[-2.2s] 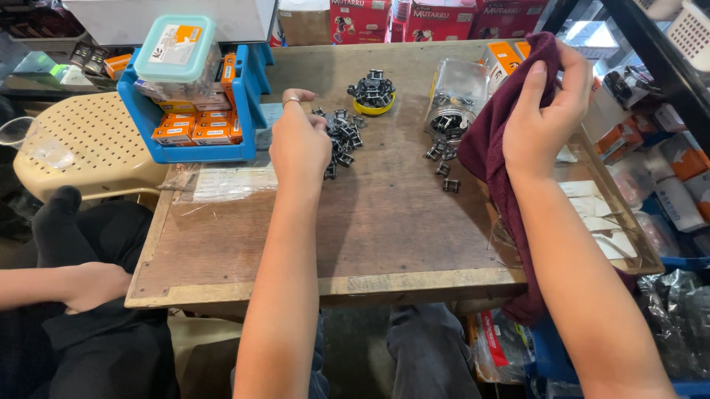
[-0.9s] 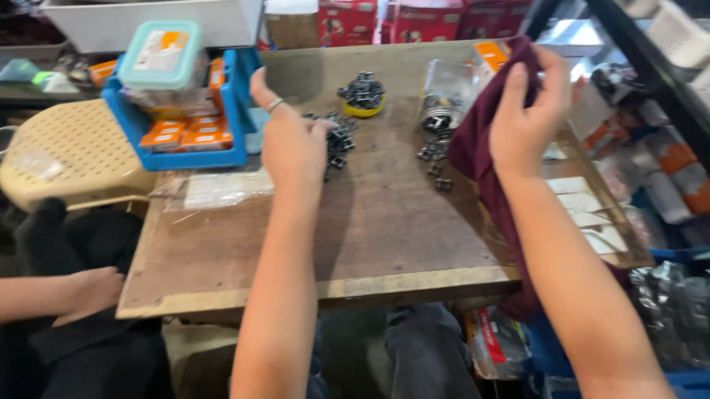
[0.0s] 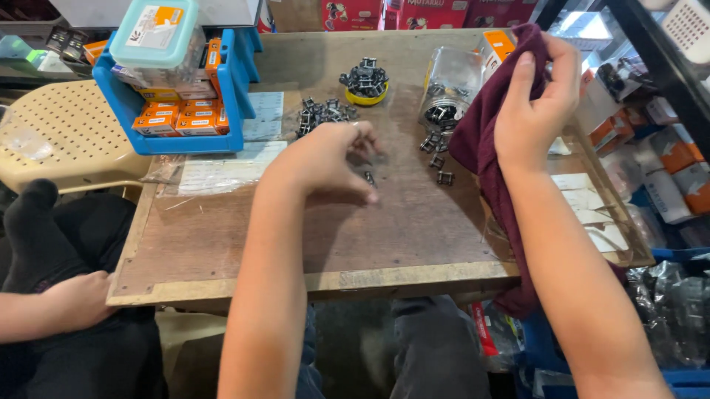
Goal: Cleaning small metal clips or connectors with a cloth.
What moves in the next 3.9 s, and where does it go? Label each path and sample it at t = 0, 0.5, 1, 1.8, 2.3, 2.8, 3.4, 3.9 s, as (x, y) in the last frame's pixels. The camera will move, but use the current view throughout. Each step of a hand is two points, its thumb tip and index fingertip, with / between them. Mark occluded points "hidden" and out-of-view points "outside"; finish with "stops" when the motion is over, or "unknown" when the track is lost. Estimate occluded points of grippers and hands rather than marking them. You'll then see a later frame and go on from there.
maroon cloth: (485, 142) (482, 141) (484, 141) (478, 141) (475, 149) (468, 189) (467, 177) (468, 195)
small metal chain link: hidden hidden hidden hidden (411, 141) (408, 105) (414, 103) (408, 116)
left hand: (370, 207)/(378, 160) (347, 136)/(345, 102) (304, 94)/(310, 74) (417, 160)/(437, 126) (406, 148)/(403, 134) (407, 110)/(413, 91) (408, 105)/(413, 72) (404, 119)/(421, 86)
right hand: (526, 61)/(533, 38) (523, 61)/(529, 39) (528, 60)/(536, 38) (512, 63)/(515, 44) (507, 64)/(510, 46) (437, 96)/(429, 89) (456, 87)/(438, 89) (414, 119)/(408, 111)

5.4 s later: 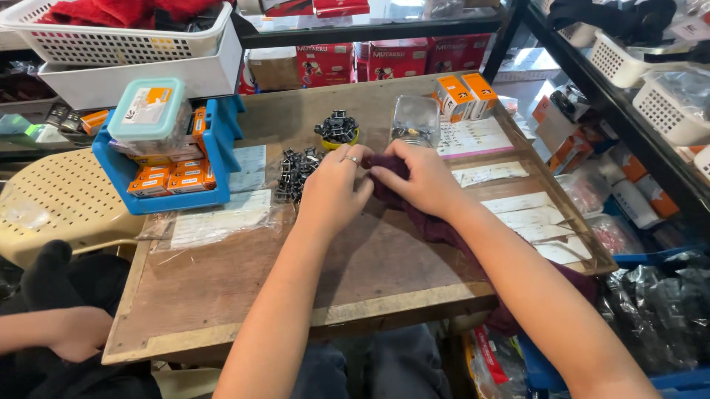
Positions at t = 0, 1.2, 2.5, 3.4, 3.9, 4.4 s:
left hand: (367, 179)/(368, 163) (358, 175)/(360, 161) (357, 178)/(361, 167) (363, 167)/(367, 154) stops
right hand: (376, 174)/(385, 164) (382, 167)/(384, 161) (380, 170)/(372, 170) (381, 171)/(376, 156) (380, 164)/(382, 175) (383, 155)/(388, 170)

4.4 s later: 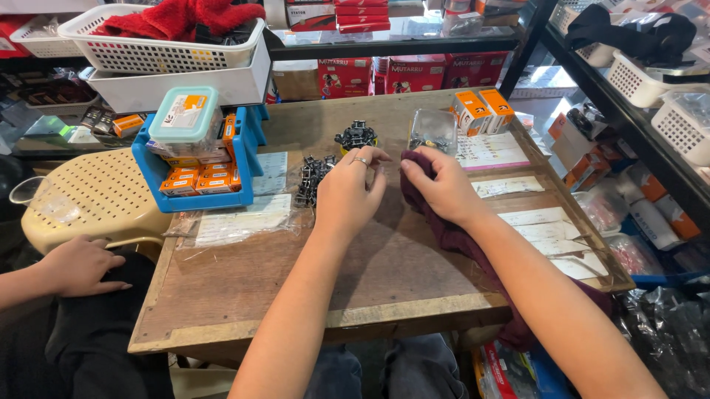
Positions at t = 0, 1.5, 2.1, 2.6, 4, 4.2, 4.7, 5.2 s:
left hand: (376, 174)/(384, 162) (396, 179)/(389, 162) (392, 187)/(391, 160) (398, 192)/(397, 164) (398, 194)/(398, 153) (397, 192)/(398, 152) (392, 188)/(395, 151) (391, 189)/(391, 147)
right hand: (401, 164)/(405, 178) (401, 163)/(400, 159) (389, 180)/(395, 180) (393, 179)/(404, 189) (392, 178)/(399, 178) (395, 166)/(396, 175) (390, 181)/(394, 177) (398, 174)/(391, 172)

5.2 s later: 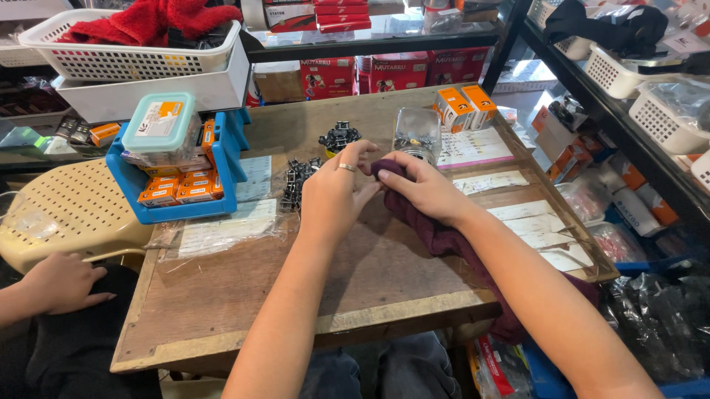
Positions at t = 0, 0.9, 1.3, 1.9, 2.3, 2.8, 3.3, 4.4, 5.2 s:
small metal chain link: hidden (379, 178) (389, 154) (386, 164) (382, 162) (375, 162) (364, 164) (362, 168) (362, 174)
left hand: (374, 190)/(371, 149) (379, 191)/(376, 149) (376, 183)/(370, 145) (384, 179)/(383, 159) (381, 176)/(382, 154) (370, 171)/(376, 151) (356, 160)/(359, 146) (365, 175)/(352, 138) (346, 167)/(323, 127)
right hand: (381, 176)/(374, 174) (381, 175)/(377, 186) (395, 155)/(393, 179) (391, 155)/(392, 192) (392, 159)/(384, 148) (370, 198)/(384, 163) (386, 167)/(383, 163) (383, 173)/(373, 166) (385, 182)/(382, 169)

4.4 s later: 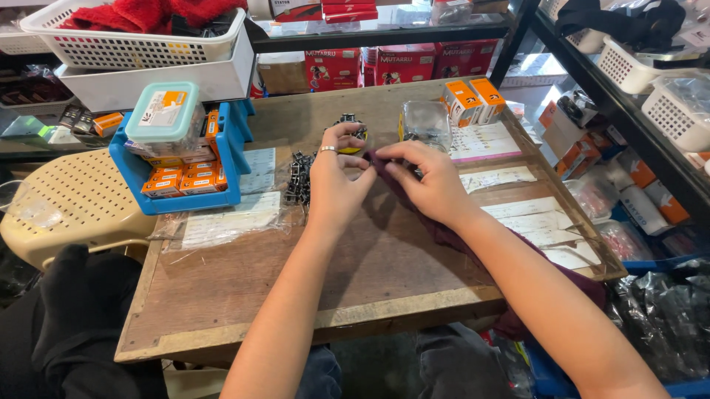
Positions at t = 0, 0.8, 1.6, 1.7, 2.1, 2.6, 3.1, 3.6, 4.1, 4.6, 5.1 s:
left hand: (371, 167)/(358, 128) (351, 158)/(328, 117) (354, 159)/(340, 127) (354, 160)/(340, 128) (355, 162)/(342, 129) (361, 165)/(358, 139) (363, 165)/(362, 141) (376, 166)/(381, 152) (372, 159)/(373, 142) (385, 161)/(374, 141) (388, 164)/(375, 147)
right hand: (389, 164)/(378, 158) (391, 174)/(387, 161) (385, 173)/(391, 177) (385, 173)/(390, 171) (387, 179)/(389, 168) (383, 176)/(394, 175) (382, 174)/(387, 165) (388, 164)/(388, 154) (388, 166)/(388, 159) (387, 167)/(392, 160) (391, 168)/(396, 165)

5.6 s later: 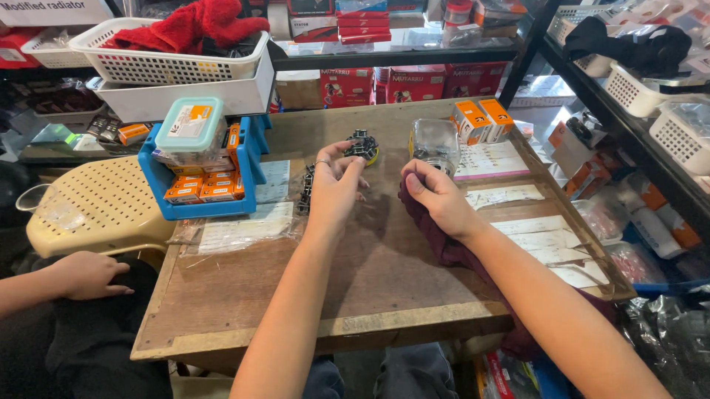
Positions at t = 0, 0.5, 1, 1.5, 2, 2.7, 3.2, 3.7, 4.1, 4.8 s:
left hand: (359, 158)/(349, 145) (371, 162)/(359, 148) (370, 166)/(362, 150) (369, 167)/(361, 152) (370, 168)/(366, 153) (368, 168)/(360, 152) (371, 171)/(363, 154) (372, 169)/(363, 153) (375, 172)/(373, 158) (396, 176)/(390, 164)
right hand: (406, 173)/(400, 187) (394, 188)/(406, 198) (395, 189)/(395, 189) (392, 186)/(406, 197) (382, 204)/(410, 207) (398, 181)/(397, 188) (401, 179)/(399, 179) (408, 183)/(403, 184) (403, 180)/(401, 178) (406, 170)/(398, 168)

